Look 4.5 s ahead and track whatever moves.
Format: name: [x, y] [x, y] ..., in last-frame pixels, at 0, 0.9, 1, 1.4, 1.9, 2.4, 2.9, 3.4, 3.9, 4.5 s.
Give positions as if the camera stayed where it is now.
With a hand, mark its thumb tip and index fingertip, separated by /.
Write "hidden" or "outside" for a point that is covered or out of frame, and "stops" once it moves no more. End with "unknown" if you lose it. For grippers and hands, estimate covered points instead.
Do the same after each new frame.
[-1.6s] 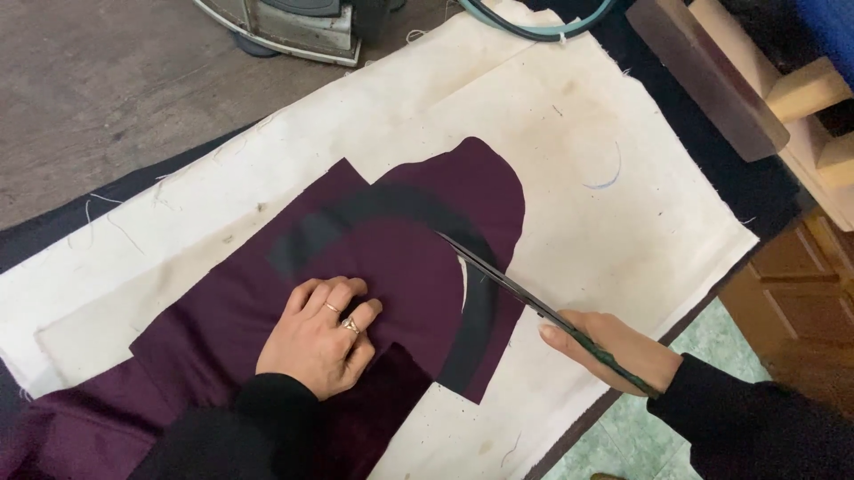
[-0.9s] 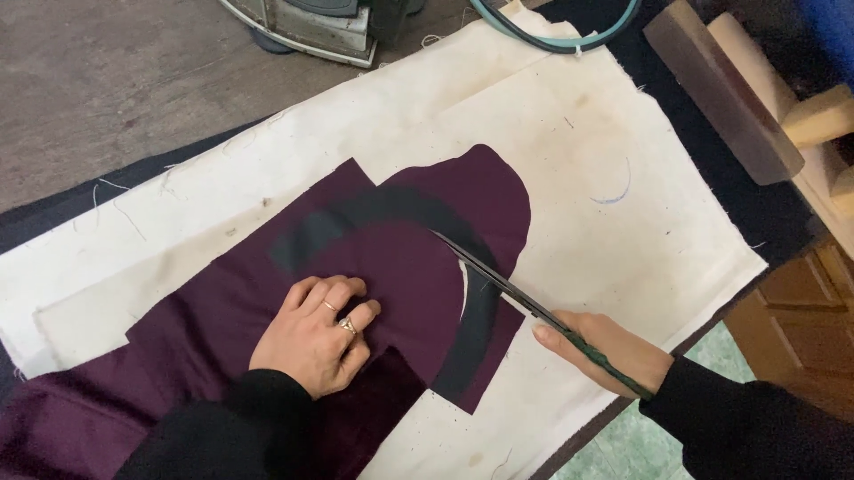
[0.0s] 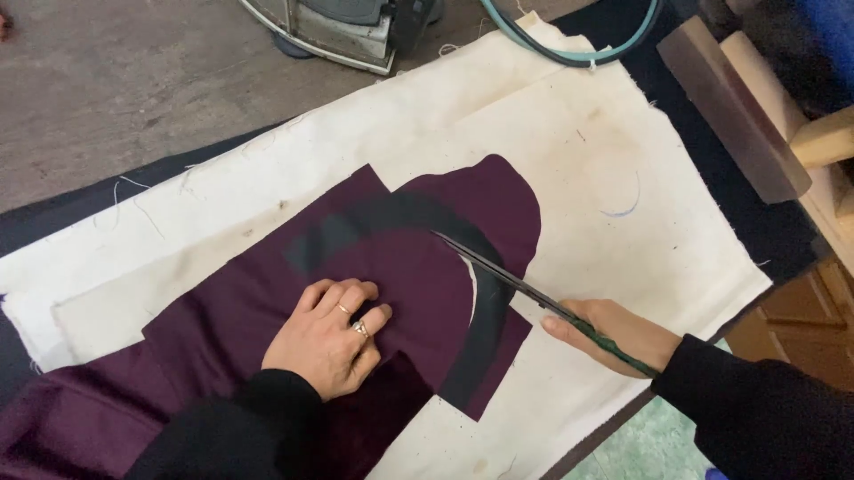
green-handled tailor's scissors: [544, 303] [543, 279] [541, 276] [539, 272] [540, 263] [535, 246] [536, 234] [522, 215] [522, 200] [503, 185]
left hand: [378, 335]/[388, 307] [397, 336]/[392, 301] stops
right hand: [544, 315]/[577, 336] [551, 293]/[572, 310] [552, 289]/[571, 313] [544, 286]/[573, 303] [546, 276]/[580, 283] [541, 259]/[535, 279] [540, 246]/[573, 251] [530, 229]/[559, 227] [529, 213]/[558, 204] [512, 200]/[539, 183]

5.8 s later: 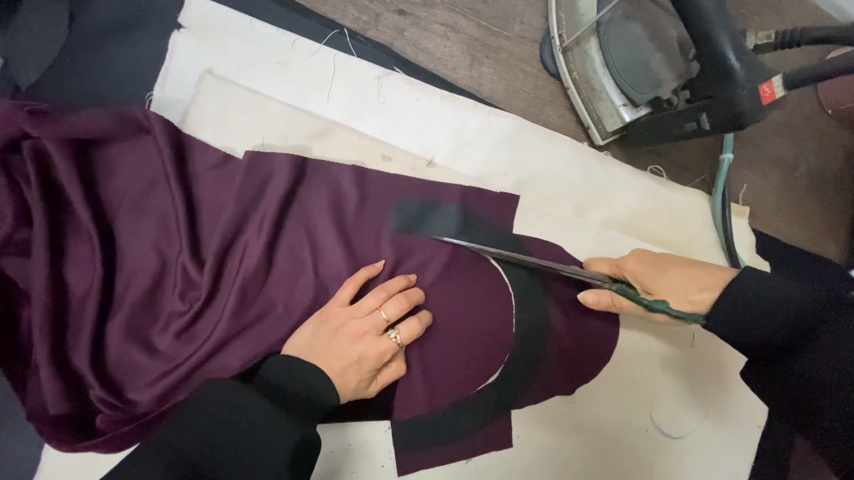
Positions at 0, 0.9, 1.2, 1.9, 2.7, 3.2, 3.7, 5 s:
green-handled tailor's scissors: [582, 275] [566, 262] [554, 260] [545, 259] [532, 367] [443, 415] [392, 413] [363, 391]
large purple velvet fabric: [220, 260] [220, 260] [220, 260] [220, 260] [150, 264] [128, 248] [103, 244] [129, 251]
left hand: [407, 350]/[430, 316] [406, 348]/[428, 317] [403, 348]/[426, 316] [407, 349]/[425, 317] [253, 347]/[248, 339] [222, 223]/[201, 221] [282, 313]/[303, 274] [262, 264]/[280, 241]
right hand: [583, 298]/[616, 300] [566, 284]/[605, 284] [553, 282]/[588, 279] [541, 283]/[580, 283] [533, 398]/[530, 423] [448, 440]/[419, 466] [392, 416]/[366, 451] [367, 390]/[336, 432]

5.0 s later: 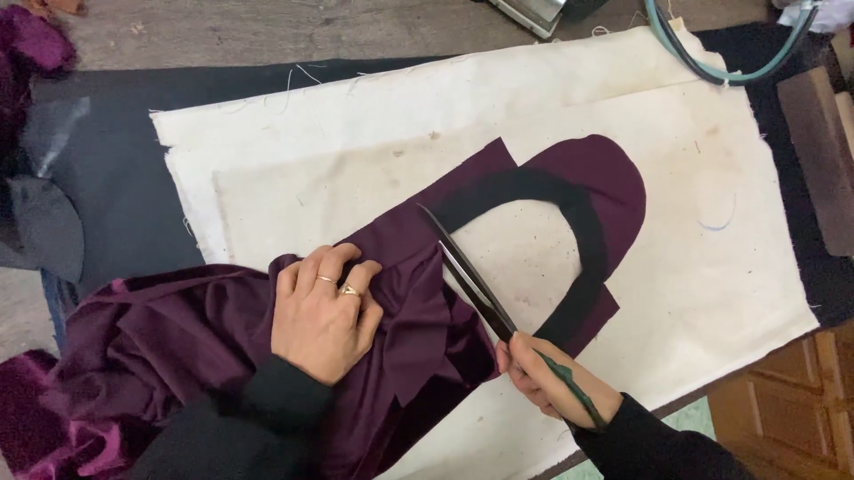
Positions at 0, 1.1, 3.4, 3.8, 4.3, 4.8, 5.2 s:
green-handled tailor's scissors: [507, 333] [504, 325] hidden [592, 337] [685, 369] [619, 403] [570, 453]
large purple velvet fabric: [254, 353] [245, 352] outside outside outside outside hidden
left hand: [372, 292]/[374, 266] [370, 291]/[374, 266] outside outside [488, 285]/[518, 261] [520, 373]/[522, 362] [532, 336]/[563, 329]
right hand: [512, 329]/[507, 374] [492, 331]/[488, 359] unknown

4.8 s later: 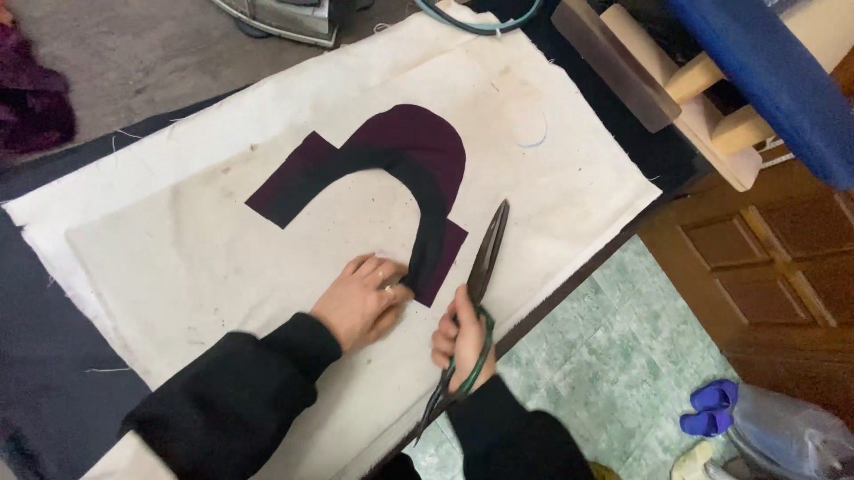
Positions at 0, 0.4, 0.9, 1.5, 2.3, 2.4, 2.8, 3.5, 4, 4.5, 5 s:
green-handled tailor's scissors: [472, 299] [437, 351] [396, 439] [382, 375] [373, 377] [373, 376] [380, 367] [393, 347] [397, 353] [412, 339] [422, 342]
left hand: [398, 310]/[399, 301] [387, 273]/[407, 257] [403, 282]/[412, 270] [391, 272]/[402, 270] stops
right hand: [462, 285]/[451, 313] [430, 335]/[422, 377] [409, 442]/[368, 449] [390, 372]/[354, 396] [378, 372]/[343, 401] [376, 370]/[344, 402] [378, 365]/[348, 403] [390, 339]/[366, 383] [394, 349]/[376, 392] [406, 332]/[396, 377] [417, 338]/[407, 382]

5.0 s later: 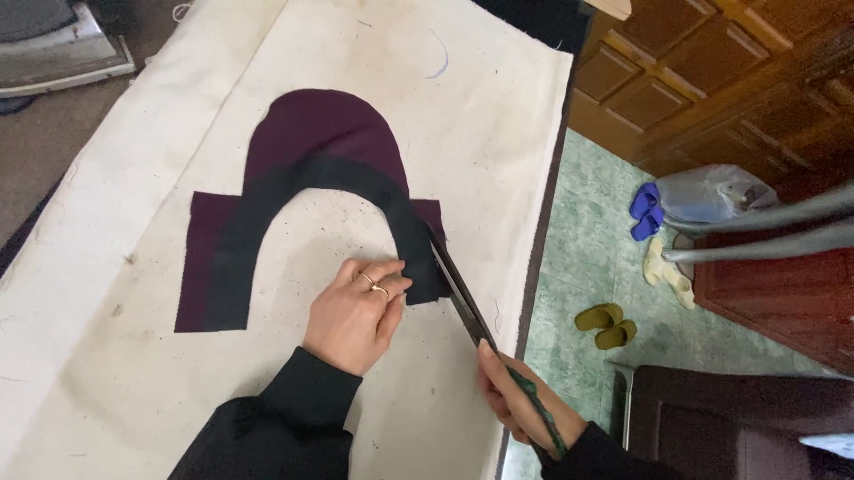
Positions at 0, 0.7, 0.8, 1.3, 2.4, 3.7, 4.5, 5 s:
green-handled tailor's scissors: [483, 340] [482, 316] [485, 316] [476, 300] [475, 253] [477, 207] [459, 182] [443, 164]
black U-shaped fabric piece: [327, 172] [327, 172] [327, 172] [327, 172] [327, 172] [327, 172] [308, 166] [305, 162]
left hand: [399, 294]/[409, 283] [402, 295]/[411, 281] [399, 286]/[405, 265] [381, 246]/[389, 216] [385, 254]/[387, 219] stops
right hand: [478, 341]/[495, 388] [475, 318]/[506, 360] [479, 321]/[508, 360] [469, 294]/[488, 341] [471, 260]/[504, 293] [473, 217]/[509, 222] [457, 192]/[496, 195] [443, 174]/[478, 170]

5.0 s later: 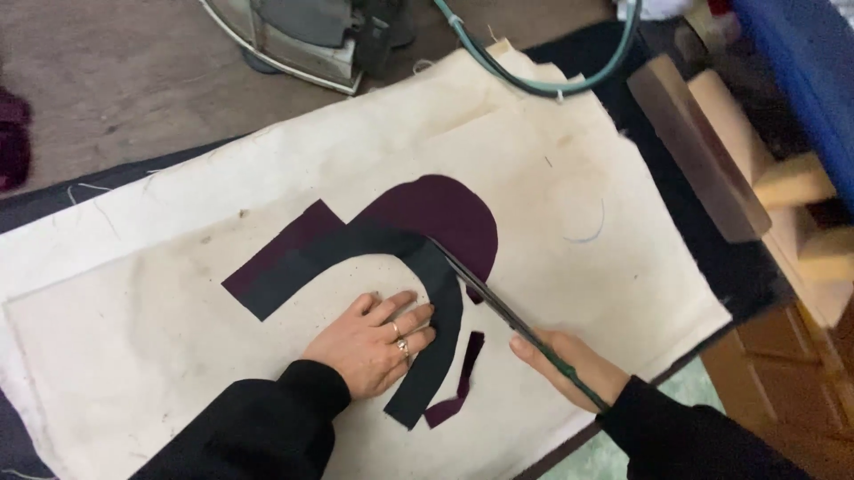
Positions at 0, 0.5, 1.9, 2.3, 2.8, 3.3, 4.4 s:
green-handled tailor's scissors: [519, 327] [519, 305] [509, 249] [501, 230] [489, 218] [484, 202] [433, 184]
black U-shaped fabric piece: [411, 245] [401, 249] [389, 237] [391, 236] [388, 237] [388, 241] [373, 243]
left hand: [413, 355]/[430, 332] [441, 331]/[441, 324] [408, 292]/[398, 256] [408, 290]/[396, 257] [405, 290]/[396, 258] [399, 295]/[397, 263] [355, 277]/[332, 261]
right hand: [511, 336]/[545, 358] [513, 315]/[546, 333] [513, 263]/[544, 269] [499, 241]/[529, 248] [489, 227]/[519, 230] [485, 211]/[511, 225] [437, 198]/[463, 200]

